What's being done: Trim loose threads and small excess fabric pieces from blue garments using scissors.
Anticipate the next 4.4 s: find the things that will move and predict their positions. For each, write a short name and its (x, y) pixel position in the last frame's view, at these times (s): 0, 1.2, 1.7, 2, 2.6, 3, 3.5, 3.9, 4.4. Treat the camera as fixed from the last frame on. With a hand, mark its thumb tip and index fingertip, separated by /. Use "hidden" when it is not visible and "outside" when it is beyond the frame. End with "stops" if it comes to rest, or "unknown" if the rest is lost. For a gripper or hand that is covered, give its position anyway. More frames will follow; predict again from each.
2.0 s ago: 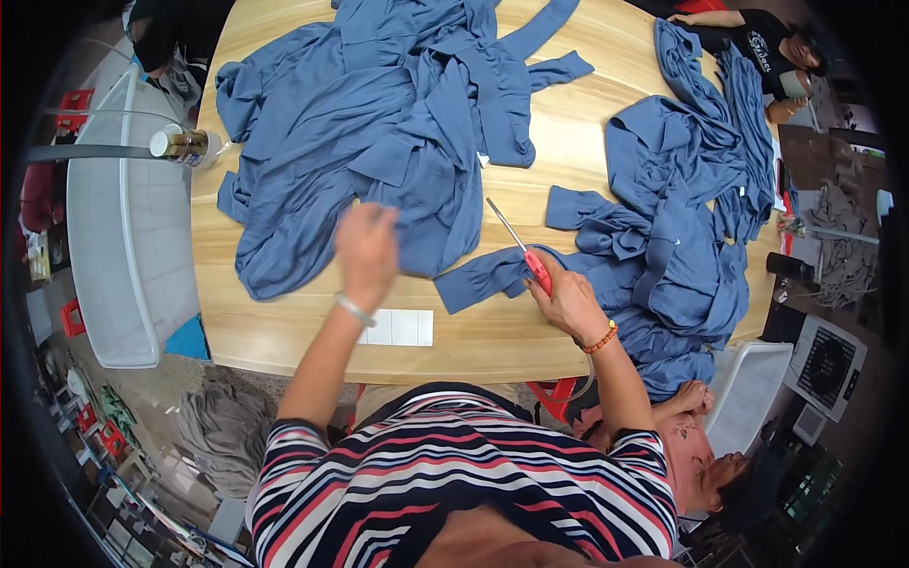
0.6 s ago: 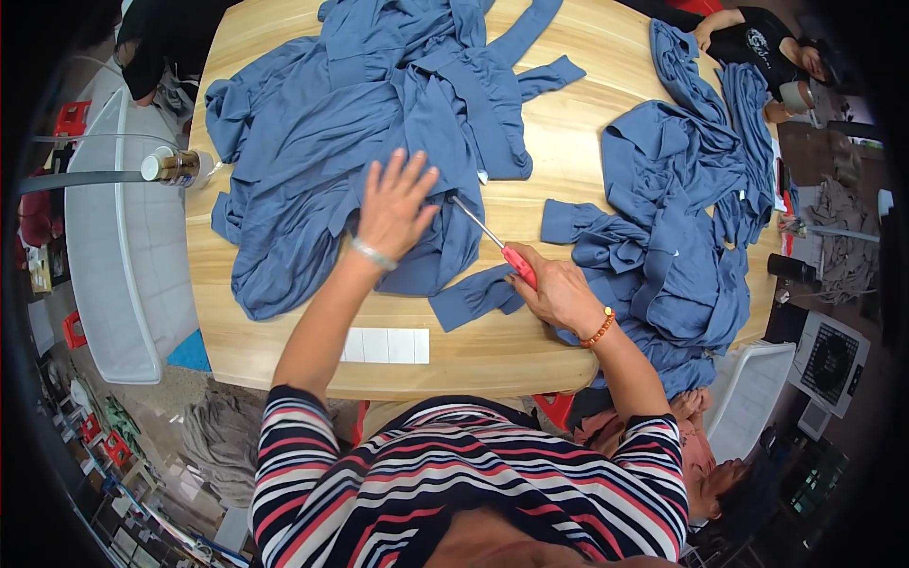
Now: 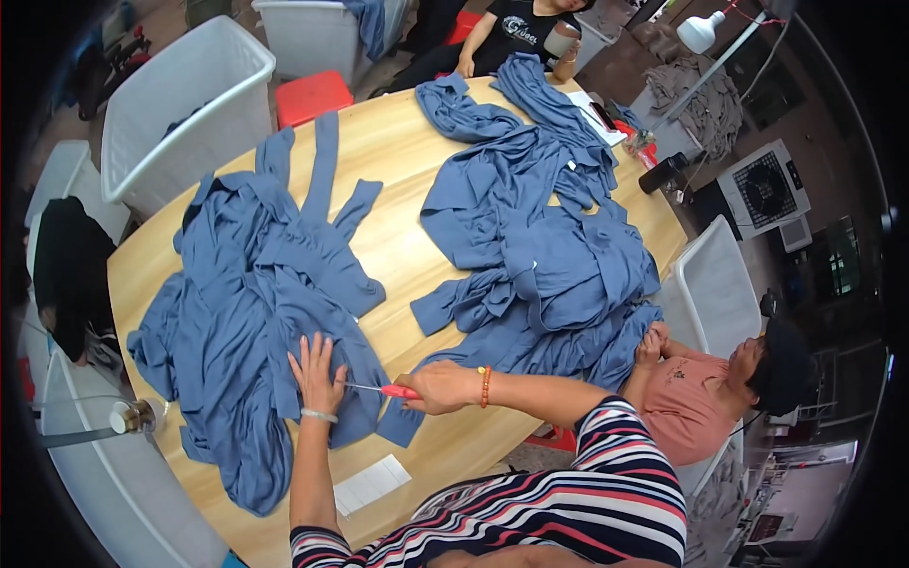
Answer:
red-handled tool with long metal nozzle: (398, 392) (604, 262) (422, 335) (287, 335) (407, 233) (426, 340) (371, 355) (379, 334) (384, 332)
blue long-sleeved garment: (313, 312) (544, 305) (556, 302) stops
blue long-sleeved garment: (239, 412) (239, 412) (281, 391) (305, 409) (273, 348) (321, 354) (338, 317) (325, 353) (320, 357)
left hand: (342, 372)/(328, 341) (324, 393)/(302, 372) (372, 441)/(353, 419) (330, 459)/(314, 446) (312, 459)/(312, 456) (379, 427)/(348, 399) (295, 372)/(261, 357) (216, 415)/(230, 401) (346, 407)/(330, 388)
right hand: (408, 402)/(404, 384) (597, 268)/(594, 282) (419, 351)/(406, 327) (304, 355)/(292, 317) (408, 257)/(394, 230) (427, 355)/(419, 331) (376, 374)/(365, 352) (376, 351)/(371, 327) (383, 345)/(378, 328)

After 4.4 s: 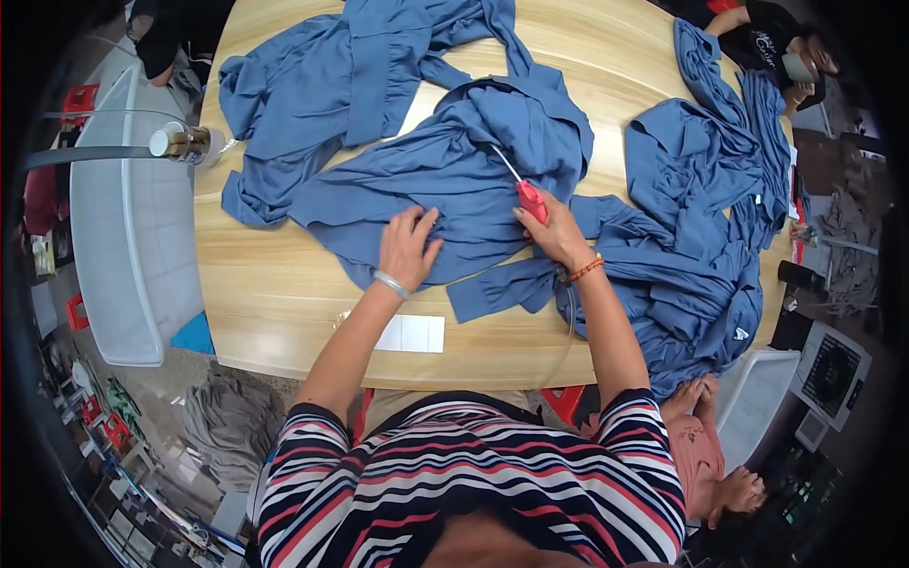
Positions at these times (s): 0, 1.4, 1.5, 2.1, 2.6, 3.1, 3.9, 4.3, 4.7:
red-handled tool with long metal nozzle: (530, 199) (511, 213) (520, 218) (597, 252) (456, 255) (484, 320) (670, 300) (633, 236) (534, 185)
blue long-sleeved garment: (454, 177) (442, 156) (441, 158) (458, 171) (453, 163) (451, 162) (654, 267) stops
blue long-sleeved garment: (327, 114) (327, 114) (327, 114) (327, 114) (327, 114) (327, 114) (358, 81) (433, 173) (435, 192)
left hand: (436, 241)/(434, 213) (322, 192)/(323, 181) (322, 191)/(322, 183) (327, 195)/(328, 173) (444, 231)/(452, 202) (414, 224)/(413, 205) (378, 129)/(371, 87) (497, 280)/(520, 262) (320, 203)/(316, 156)
right hand: (521, 210)/(524, 190) (503, 227)/(513, 209) (512, 230)/(522, 210) (586, 258)/(597, 230) (463, 270)/(475, 257) (488, 327)/(496, 311) (659, 298)/(679, 284) (614, 237)/(626, 217) (519, 200)/(535, 162)

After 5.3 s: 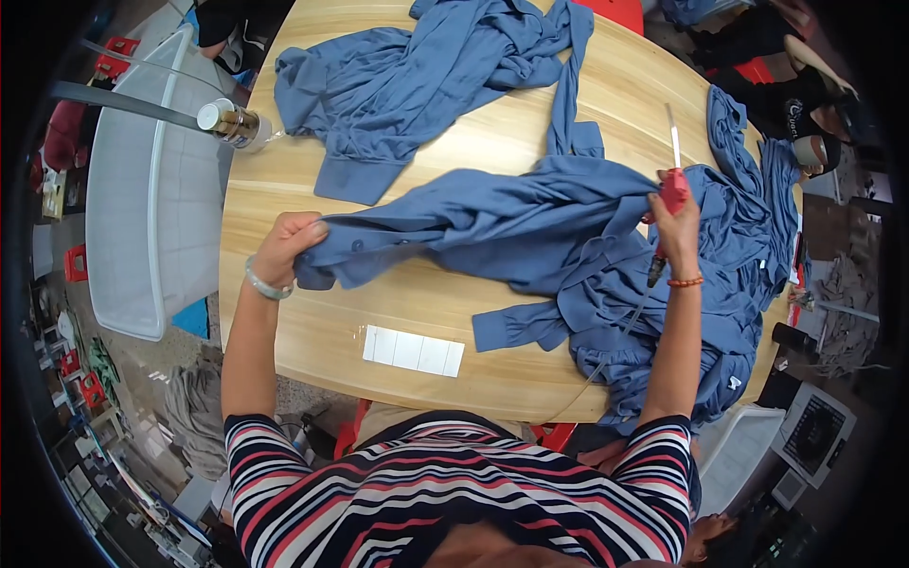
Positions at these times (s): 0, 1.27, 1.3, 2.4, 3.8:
red-handled tool with long metal nozzle: (675, 187) (693, 214) (682, 205) (517, 308) (536, 302)
blue long-sleeved garment: (497, 227) (474, 218) (472, 215) (463, 206) (438, 295)
left hand: (328, 231)/(326, 243) (294, 206)/(299, 192) (292, 195)/(293, 183) (445, 295)/(453, 264) (361, 330)/(366, 302)
right hand: (653, 194)/(663, 173) (672, 227)/(678, 206) (663, 219)/(668, 198) (511, 321)/(516, 302) (529, 310)/(534, 290)

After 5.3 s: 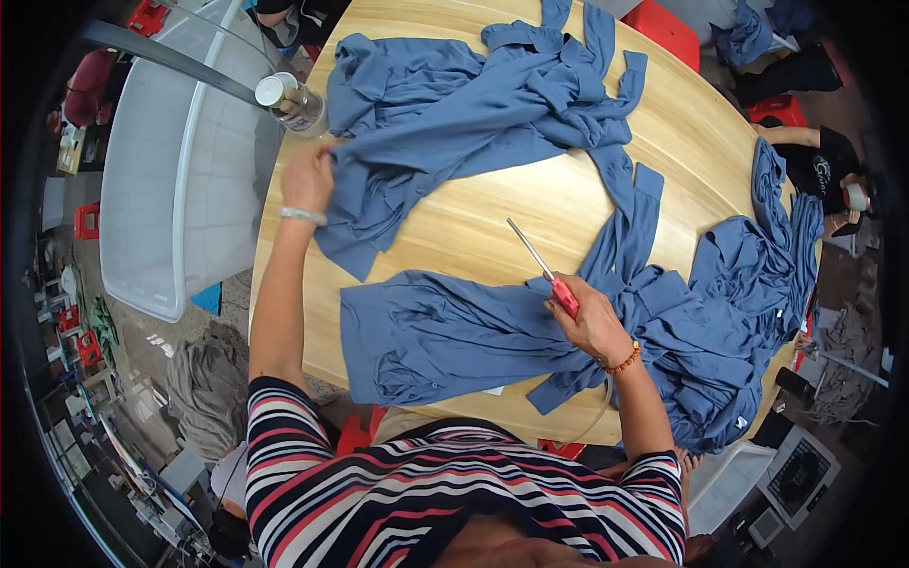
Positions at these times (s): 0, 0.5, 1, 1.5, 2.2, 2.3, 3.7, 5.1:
red-handled tool with long metal nozzle: (562, 294) (516, 248) (492, 225) (490, 283) (521, 291) (521, 291) (636, 374) (543, 289)
blue long-sleeved garment: (454, 135) (465, 125) (471, 124) (465, 127) (466, 128) (468, 128) (484, 339) (484, 339)
blue long-sleeved garment: (398, 78) (398, 78) (398, 78) (398, 78) (398, 78) (398, 78) (456, 133) (456, 179)
left hand: (334, 155)/(333, 143) (433, 188)/(438, 160) (432, 189)/(437, 159) (421, 189)/(431, 155) (371, 167)/(377, 154) (375, 172)/(381, 157) (377, 120)/(375, 104) (468, 258)/(467, 215)
right hand: (552, 305)/(554, 278) (506, 259)/(510, 240) (481, 240)/(497, 231) (488, 293)/(499, 279) (516, 305)/(522, 285) (514, 304)/(520, 285) (625, 382)/(633, 358) (537, 304)/(543, 278)

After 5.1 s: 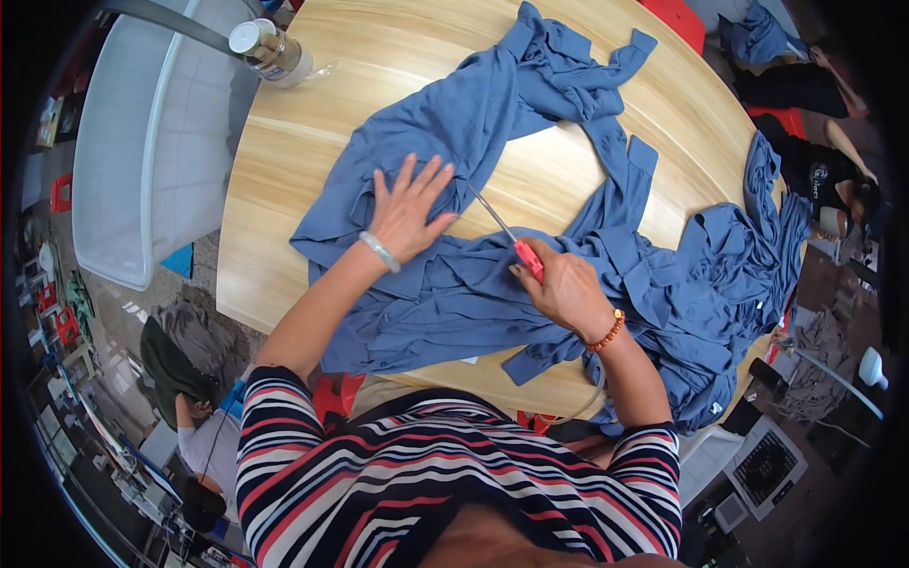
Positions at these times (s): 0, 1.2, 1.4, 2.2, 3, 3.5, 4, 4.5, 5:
red-handled tool with long metal nozzle: (527, 256) (535, 260) (515, 287) (512, 263) (627, 334) (676, 367) (682, 350) (678, 358) (682, 345)
blue long-sleeved garment: (440, 135) (443, 130) (443, 131) (477, 93) (578, 318) (445, 287) stops
blue long-sleeved garment: (721, 248) (721, 248) (721, 248) (721, 248) (721, 248) (721, 248) (732, 251) (723, 237) (666, 184)
blue long-sleeved garment: (761, 177) (761, 177) (761, 177) (761, 177) (761, 177) (761, 177) (761, 177) (761, 177) (651, 90)
left hand: (447, 218)/(449, 173) (444, 187)/(444, 187) (445, 185)/(447, 189) (352, 177)/(339, 126) (293, 308)/(313, 265) (530, 231)/(567, 185) (700, 235)/(744, 213) (726, 190)/(744, 181) (598, 99)/(616, 89)
right hand: (519, 271)/(528, 243) (528, 275)/(536, 256) (514, 296)/(523, 277) (502, 280)/(513, 267) (556, 328)/(559, 308) (666, 366)/(673, 345) (683, 347)/(683, 332) (678, 354)/(678, 338) (677, 340)/(682, 333)

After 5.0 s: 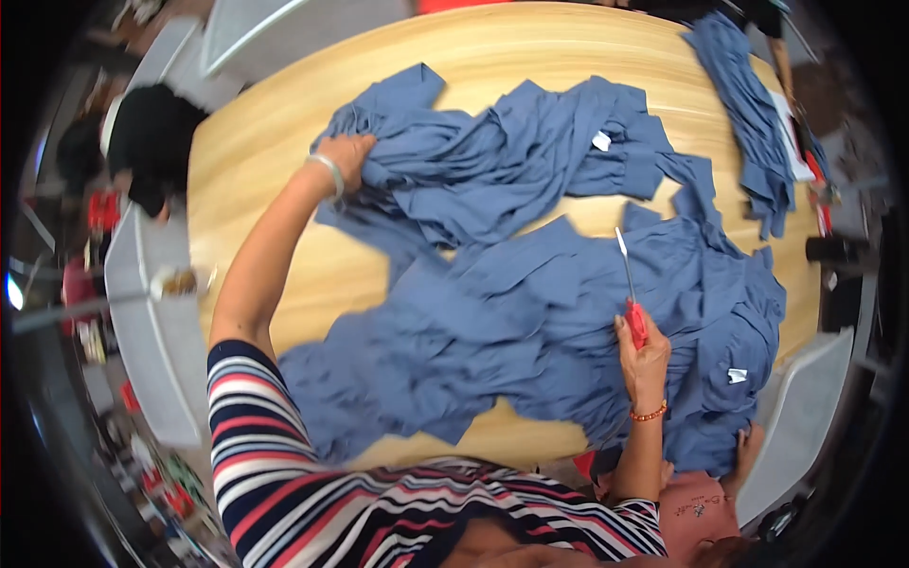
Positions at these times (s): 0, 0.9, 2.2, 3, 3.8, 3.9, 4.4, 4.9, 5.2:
red-handled tool with long metal nozzle: (636, 321) (344, 346) (296, 311) (285, 270) (441, 303) (471, 303) (491, 339) (470, 313) (412, 295)
blue long-sleeved garment: (490, 170) (267, 235) (260, 243) (247, 258) (280, 311) (286, 327) (268, 331) (209, 338) (209, 338)
blue long-sleeved garment: (398, 114) (195, 208) (195, 208) (195, 208) (195, 208) (195, 208) (195, 208) (251, 230) (293, 249)
left hand: (354, 172)/(368, 147) (308, 313)/(294, 291) (288, 287)/(287, 288) (312, 313)/(313, 322) (298, 349)/(294, 333) (289, 371)/(287, 360) (252, 289)/(241, 269) (337, 261)/(338, 243) (287, 261)/(279, 239)
right hand: (619, 321)/(630, 305) (336, 356)/(352, 345) (292, 324)/(306, 311) (283, 291)/(294, 278) (432, 318)/(442, 291) (452, 320)/(470, 291) (466, 342)/(476, 341) (454, 331)/(463, 344) (408, 312)/(425, 312)

